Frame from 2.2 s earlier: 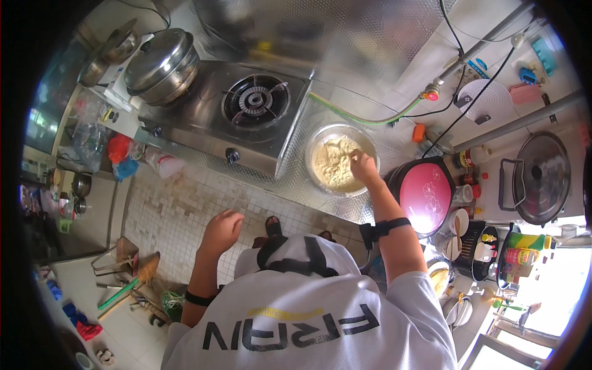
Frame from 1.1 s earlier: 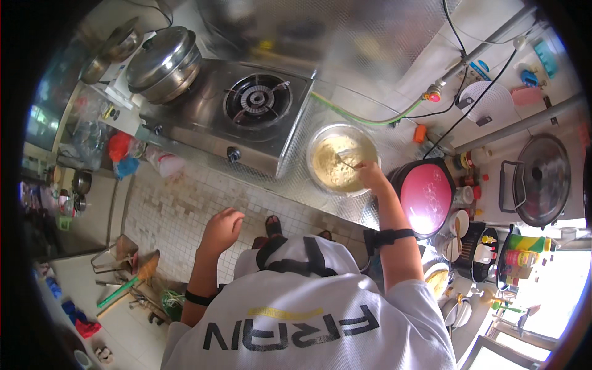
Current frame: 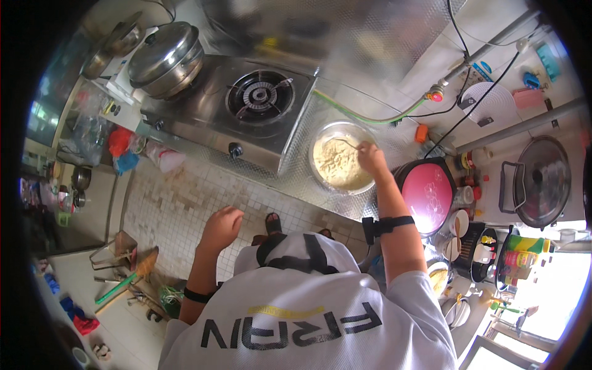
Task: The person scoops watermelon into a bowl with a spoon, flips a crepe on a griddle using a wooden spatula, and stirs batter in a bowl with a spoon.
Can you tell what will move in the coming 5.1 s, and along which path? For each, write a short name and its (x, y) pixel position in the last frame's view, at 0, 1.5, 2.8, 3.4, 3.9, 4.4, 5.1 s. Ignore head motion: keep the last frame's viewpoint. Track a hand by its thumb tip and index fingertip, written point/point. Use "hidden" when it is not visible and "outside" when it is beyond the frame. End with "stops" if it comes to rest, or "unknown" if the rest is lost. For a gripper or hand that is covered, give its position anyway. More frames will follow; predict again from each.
metal spoon: (350, 144) (370, 165) (347, 165) (361, 163) (360, 153) (364, 157) (360, 173)
right hand: (358, 149)/(357, 148) (380, 161)/(381, 161) (356, 156)/(357, 157) (368, 160)/(368, 157) (363, 154)/(362, 154) (365, 158)/(366, 157) (370, 178)/(371, 177)

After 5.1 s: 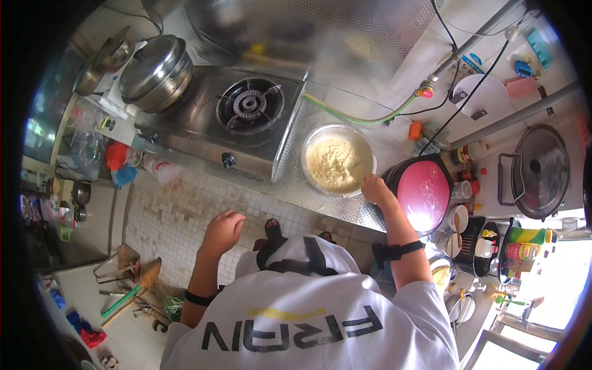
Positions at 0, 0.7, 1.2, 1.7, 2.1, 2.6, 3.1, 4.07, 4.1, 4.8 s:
metal spoon: (356, 175) (350, 157) (354, 149) (344, 174) (337, 157) (356, 153) (363, 148) (353, 169) (356, 166) (353, 171)
left hand: (240, 220)/(242, 217) (244, 220)/(246, 217) (244, 221)/(245, 219) (241, 225)/(242, 223) (247, 222)/(249, 220) (248, 222)/(248, 220) (249, 223)/(250, 221) (243, 224)/(245, 222) (243, 224)/(245, 222) (279, 203)/(281, 199)
right hand: (366, 179)/(368, 178) (360, 162)/(362, 161) (358, 152)/(359, 152) (352, 167)/(354, 167) (339, 159)/(341, 157) (359, 158)/(362, 156) (368, 160)/(370, 157) (362, 166)/(361, 167) (364, 164)/(363, 164) (363, 178)/(365, 176)

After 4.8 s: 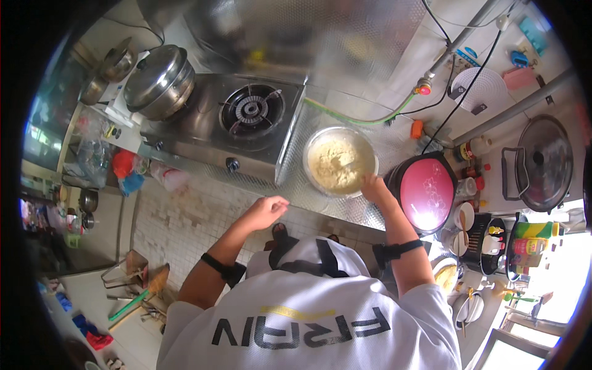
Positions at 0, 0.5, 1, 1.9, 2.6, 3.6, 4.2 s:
metal bowl of batter: (340, 162) (338, 162) (334, 169) (179, 261) (113, 290) (64, 246) (53, 213)
metal spoon: (355, 172) (360, 176) (371, 178) (136, 203) stops
left hand: (282, 206)/(284, 202) (308, 178)/(308, 180) (306, 181)/(307, 178) (179, 284)/(183, 281) (130, 312)/(131, 310) (72, 262)/(74, 261) (58, 227)/(58, 227)
right hand: (365, 178)/(368, 177) (371, 184)/(371, 181) (385, 187)/(383, 182) (197, 192)/(193, 176) (120, 218)/(121, 214) (74, 208)/(77, 207) (61, 187)/(63, 185)

